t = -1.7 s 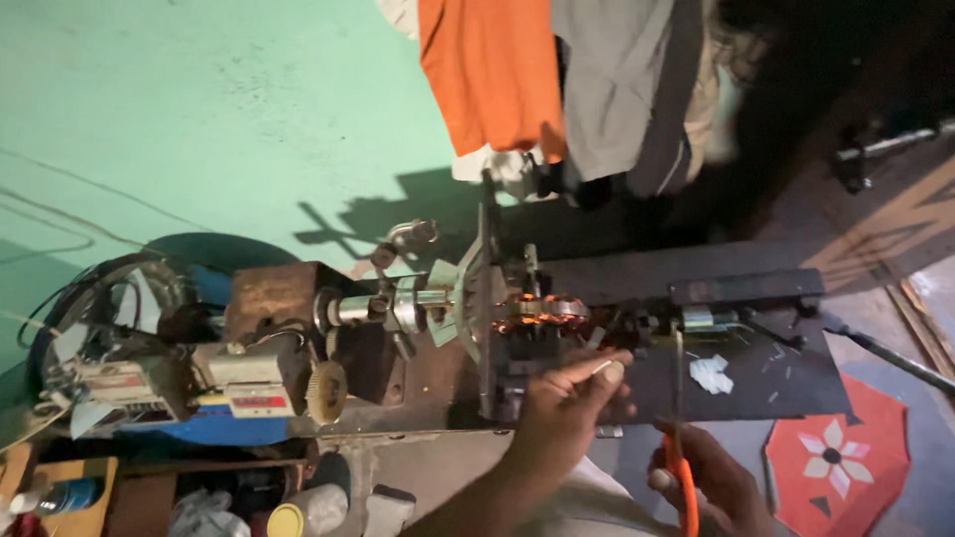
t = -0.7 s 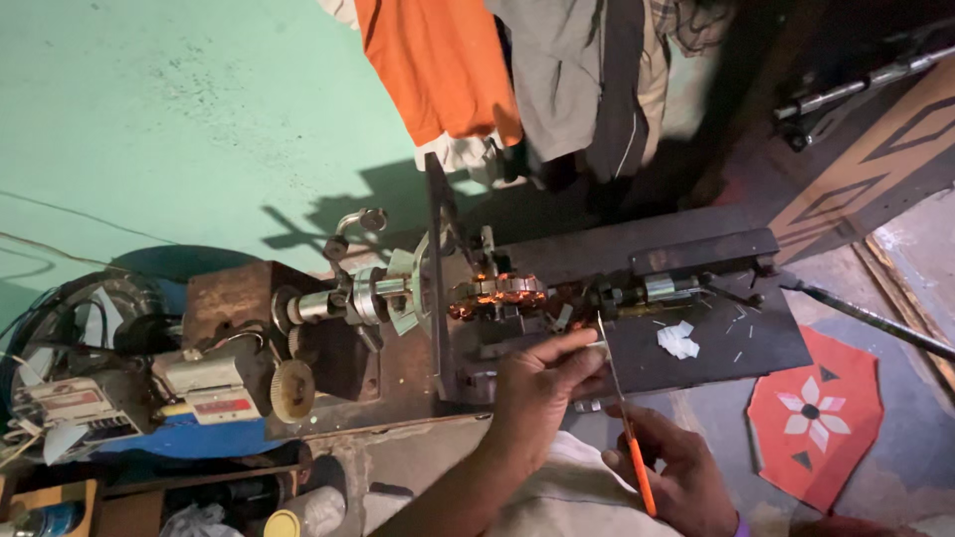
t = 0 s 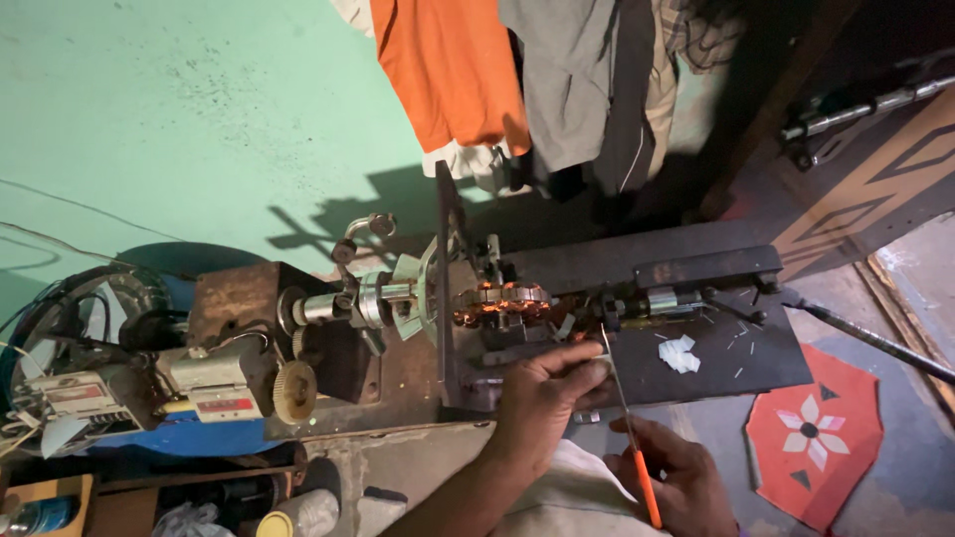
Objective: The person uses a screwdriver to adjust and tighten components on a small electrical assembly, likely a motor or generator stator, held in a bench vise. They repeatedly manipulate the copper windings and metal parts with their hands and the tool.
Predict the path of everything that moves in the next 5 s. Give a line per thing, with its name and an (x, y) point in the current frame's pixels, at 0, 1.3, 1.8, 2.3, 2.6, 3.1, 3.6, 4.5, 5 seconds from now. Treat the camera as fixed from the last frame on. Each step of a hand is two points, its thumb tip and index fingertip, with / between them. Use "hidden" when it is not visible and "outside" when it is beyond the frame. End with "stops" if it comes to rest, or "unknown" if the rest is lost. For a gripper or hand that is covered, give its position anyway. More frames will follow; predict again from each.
orange-handled scissors: (636, 445) hidden hidden hidden (752, 447) stops
small white insulation paper piece: (601, 358) hidden hidden hidden hidden hidden outside outside outside
left hand: (600, 368)/(604, 351) (513, 467)/(497, 470) (540, 447)/(525, 449) (611, 461)/(598, 460) outside outside outside outside/(579, 536) outside
right hand: (614, 466)/(620, 434) outside outside outside outside outside outside/(598, 531) outside (612, 536)/(625, 512)

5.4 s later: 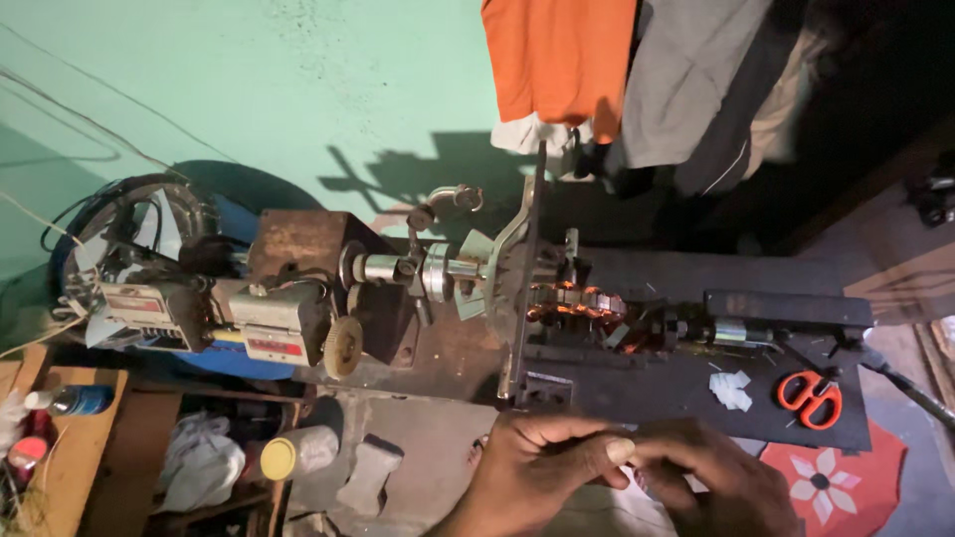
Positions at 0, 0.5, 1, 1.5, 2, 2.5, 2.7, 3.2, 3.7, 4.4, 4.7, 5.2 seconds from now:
small white insulation paper piece: (627, 465) (616, 442) (605, 345) (591, 331) (599, 336) (588, 326) (589, 325) (585, 310) (578, 306) stops
left hand: (614, 448)/(627, 438) (605, 445)/(613, 429) (476, 321)/(480, 298) (563, 319)/(575, 285) (567, 328)/(581, 287) (569, 327)/(582, 293) (569, 327)/(581, 290) (575, 324)/(584, 285) (573, 322)/(581, 282) (568, 326)/(579, 280) (574, 329)/(571, 261) (565, 328)/(561, 299)
right hand: (642, 466)/(639, 440) (629, 463)/(627, 440) (613, 356)/(621, 334) (602, 350)/(595, 318) (615, 359)/(617, 340) (602, 349)/(600, 341) (611, 353)/(607, 335) (599, 336)/(596, 314) (585, 343)/(584, 309) (604, 349)/(590, 311) (599, 335)/(619, 300) (588, 331)/(601, 308)

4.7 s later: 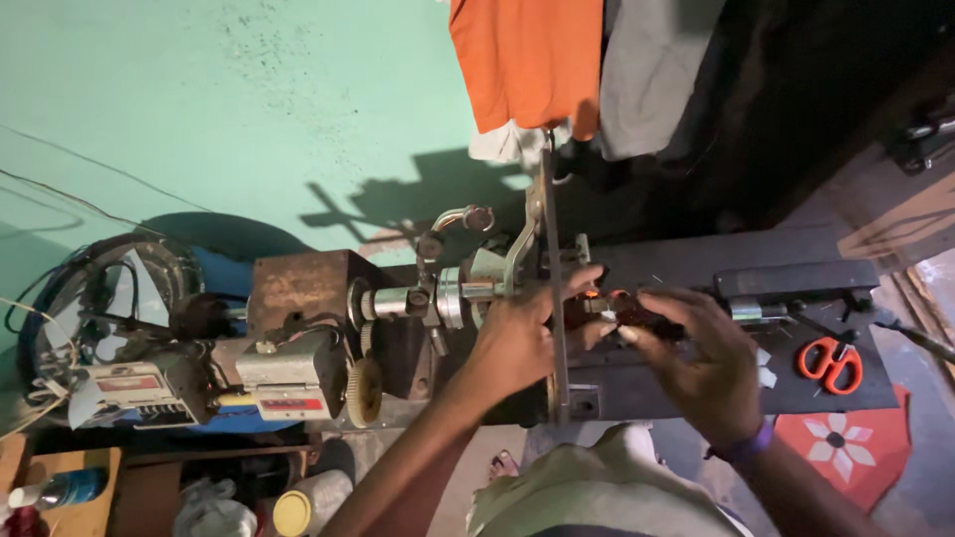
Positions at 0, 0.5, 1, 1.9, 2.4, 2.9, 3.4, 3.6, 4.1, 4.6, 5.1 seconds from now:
left hand: (607, 334)/(594, 266) (596, 333)/(584, 303) (594, 337)/(582, 311) (594, 330)/(585, 283) (592, 334)/(586, 292) (591, 348)/(585, 297) (593, 340)/(598, 292) (595, 339)/(597, 294) (584, 344)/(592, 287) (581, 344)/(598, 296) (597, 348)/(601, 295)
right hand: (632, 335)/(647, 297) (616, 331)/(625, 306) (616, 331)/(641, 309) (612, 339)/(613, 301) (613, 322)/(614, 285) (644, 333)/(652, 294) (632, 330)/(635, 309) (629, 326)/(635, 311) (623, 343)/(635, 330) (625, 340)/(620, 340) (708, 363)/(706, 348)

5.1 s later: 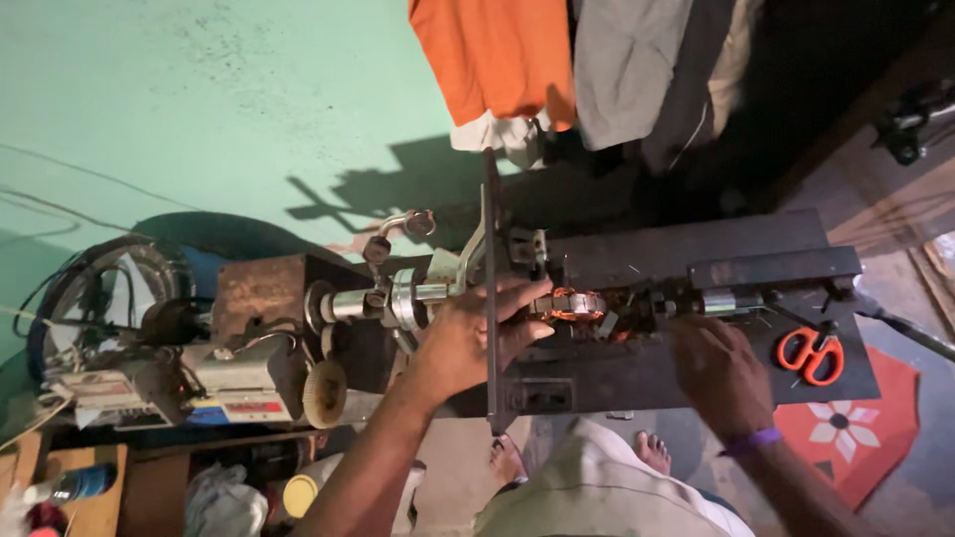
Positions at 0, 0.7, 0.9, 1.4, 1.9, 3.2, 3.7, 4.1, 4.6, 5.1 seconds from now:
yellow-handled screwdriver: (714, 320) (717, 326) (719, 328) (667, 315) (651, 310) (636, 310) (627, 323) (621, 323) (609, 340) (580, 398)
left hand: (543, 334)/(545, 281) (539, 323)/(539, 285) (556, 333)/(551, 285) (579, 330)/(576, 271) (584, 310)/(584, 279) (550, 327)/(554, 269) (540, 332)/(556, 281) stops
right hand: (675, 345)/(674, 330) (697, 365)/(692, 332) (708, 337)/(761, 293) (641, 317)/(725, 281) (633, 314)/(690, 290) (625, 318)/(673, 291) (614, 326)/(661, 296) (605, 331)/(637, 300) (605, 336)/(592, 329) (554, 399)/(555, 400)

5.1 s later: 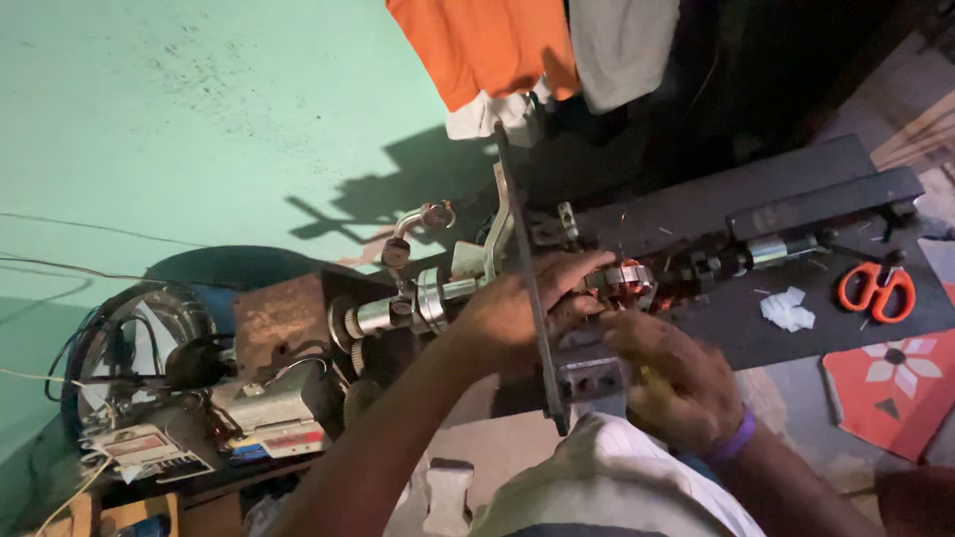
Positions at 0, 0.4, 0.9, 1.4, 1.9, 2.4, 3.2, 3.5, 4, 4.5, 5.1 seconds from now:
orange-handled scissors: (880, 285) (880, 285) (880, 285) (880, 285) (880, 285) (880, 285) (873, 280) (899, 360) (818, 449) stops
yellow-handled screwdriver: (645, 373) (674, 302) (689, 336) (753, 328) (732, 324) stops
small white insulation paper piece: hidden hidden hidden hidden hidden hidden (713, 361) (710, 350) (745, 352) (758, 361) (754, 365)
left hand: (591, 305)/(603, 253) (592, 317)/(604, 261) (593, 310)/(603, 265) (589, 303)/(597, 254) (507, 317)/(497, 267) (699, 442)/(696, 418) (719, 367)/(711, 346) (705, 360)/(705, 343) (741, 359)/(735, 340) (752, 372)/(750, 351) (751, 376)/(744, 358)
right hand: (615, 379)/(619, 379) (660, 299)/(666, 301) (660, 323)/(659, 332) (726, 335)/(776, 308) (772, 311)/(784, 309) (770, 312)/(764, 311) (828, 299)/(854, 283) (898, 359)/(873, 360) (771, 467)/(763, 423) (776, 462)/(770, 428) (789, 461)/(782, 442)

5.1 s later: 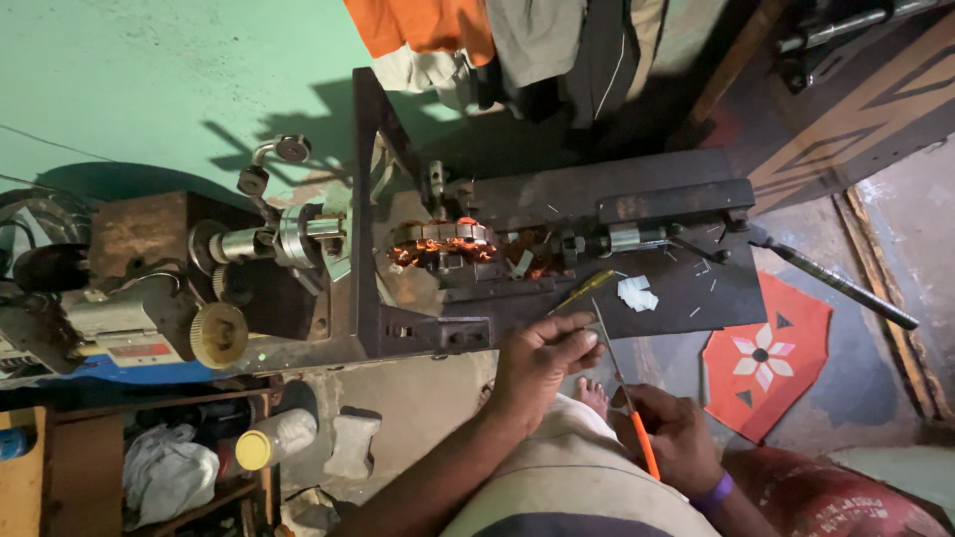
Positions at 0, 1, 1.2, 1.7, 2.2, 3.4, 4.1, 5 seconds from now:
orange-handled scissors: (631, 407) (701, 305) stops
small white insulation paper piece: (594, 328) hidden hidden hidden (573, 339) (486, 327) (471, 262) (459, 250)
left hand: (585, 337)/(590, 323) (579, 358)/(588, 359) (549, 352)/(561, 347) (531, 344)/(552, 340) (526, 345)/(545, 323) (412, 371)/(412, 322) (439, 264)/(446, 216) (449, 270)/(450, 218)
right hand: (618, 421)/(618, 404) (592, 369)/(596, 352) (573, 366)/(573, 347) (575, 351)/(572, 334) (575, 349)/(576, 344) (514, 343)/(507, 322) (507, 292)/(481, 266) (484, 286)/(462, 252)

